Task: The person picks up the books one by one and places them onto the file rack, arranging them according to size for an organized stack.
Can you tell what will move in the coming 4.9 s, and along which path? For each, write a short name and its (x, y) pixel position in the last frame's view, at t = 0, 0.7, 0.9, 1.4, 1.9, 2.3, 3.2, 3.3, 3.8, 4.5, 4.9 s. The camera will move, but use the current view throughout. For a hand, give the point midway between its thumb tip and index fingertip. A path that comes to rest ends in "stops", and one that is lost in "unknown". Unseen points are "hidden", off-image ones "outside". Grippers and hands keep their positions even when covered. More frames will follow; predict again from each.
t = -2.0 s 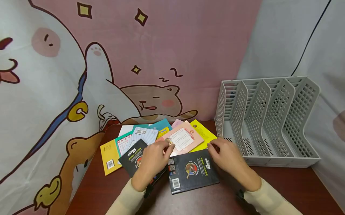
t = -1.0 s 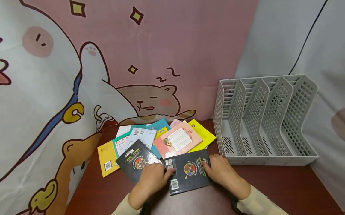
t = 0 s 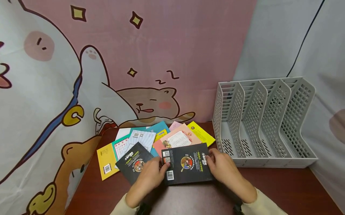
black book with magnifying glass emblem: (187, 164) (189, 144) (189, 145) (190, 144) (194, 150) (193, 157) (193, 146) (193, 146) (197, 148) (206, 145) (222, 135)
left hand: (168, 166) (173, 140) (174, 140) (174, 141) (180, 148) (189, 149) (189, 142) (189, 143) (191, 144) (195, 150) (196, 155)
right hand: (210, 155) (212, 136) (209, 137) (207, 134) (207, 131) (201, 134) (203, 129) (202, 129) (205, 130) (215, 128) (235, 120)

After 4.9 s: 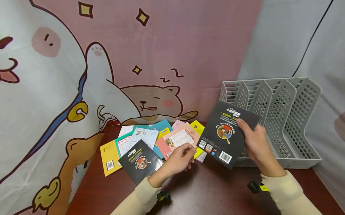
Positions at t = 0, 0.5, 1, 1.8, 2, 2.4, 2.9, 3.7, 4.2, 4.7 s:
black book with magnifying glass emblem: (226, 134) (247, 123) (255, 118) (242, 114) (237, 116) (230, 121) (228, 123) stops
left hand: (199, 153) (219, 159) (229, 148) (230, 147) (230, 147) (229, 147) (230, 147) (231, 148) (230, 148) (227, 146)
right hand: (239, 119) (262, 113) (270, 108) (252, 106) (245, 109) (233, 115) (229, 115) (226, 114) (225, 117) (230, 120)

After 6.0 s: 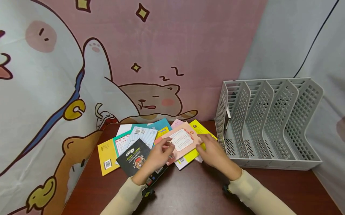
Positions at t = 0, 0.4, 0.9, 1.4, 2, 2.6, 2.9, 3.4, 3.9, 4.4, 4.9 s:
pink book with white text panel: (179, 142) (179, 142) (179, 141) (178, 141) (180, 142) (184, 135) (186, 139) (187, 142) (189, 148) (191, 147) (192, 141)
left hand: (176, 143) (168, 142) (159, 144) (162, 143) (162, 139) (169, 131) (173, 132) (174, 134) (186, 147) (188, 145) (189, 138)
right hand: (200, 141) (195, 134) (193, 134) (194, 133) (198, 133) (203, 130) (204, 132) (203, 131) (197, 129) (203, 123) (202, 119)

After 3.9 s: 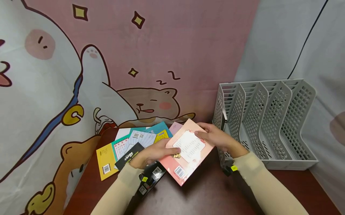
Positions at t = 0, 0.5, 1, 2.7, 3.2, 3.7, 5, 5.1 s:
pink book with white text panel: (187, 150) (189, 149) (189, 143) hidden hidden hidden (254, 116) (253, 117)
left hand: (184, 149) (186, 147) (186, 140) (199, 151) (213, 150) (226, 147) stops
right hand: (195, 131) (200, 125) (199, 122) unknown

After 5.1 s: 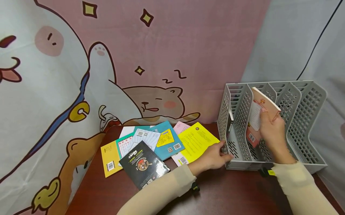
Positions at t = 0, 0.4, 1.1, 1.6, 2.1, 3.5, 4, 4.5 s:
pink book with white text panel: (259, 118) (257, 117) (254, 120) (253, 120) (251, 121) (259, 121) stops
left hand: (232, 149) (232, 148) (232, 149) (232, 149) (232, 149) (229, 148) (208, 142) (184, 143)
right hand: (265, 108) (258, 110) (251, 114) (252, 110) (249, 113) (252, 118) (225, 136) (200, 155)

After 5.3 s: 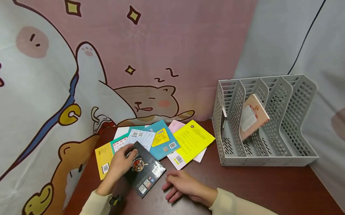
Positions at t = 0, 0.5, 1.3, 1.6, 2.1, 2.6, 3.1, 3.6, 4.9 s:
black book with magnifying glass emblem: (140, 167) (139, 167) (151, 160) (162, 151) (182, 147) (186, 148) (183, 157) (185, 149) (190, 129)
left hand: (136, 148) (132, 150) (138, 148) (146, 140) (165, 135) (173, 134) (179, 132) (177, 129) (189, 134)
right hand: (166, 180) (161, 179) (175, 154) (186, 139) (199, 132) (204, 136) (189, 148) (192, 140) (202, 123)

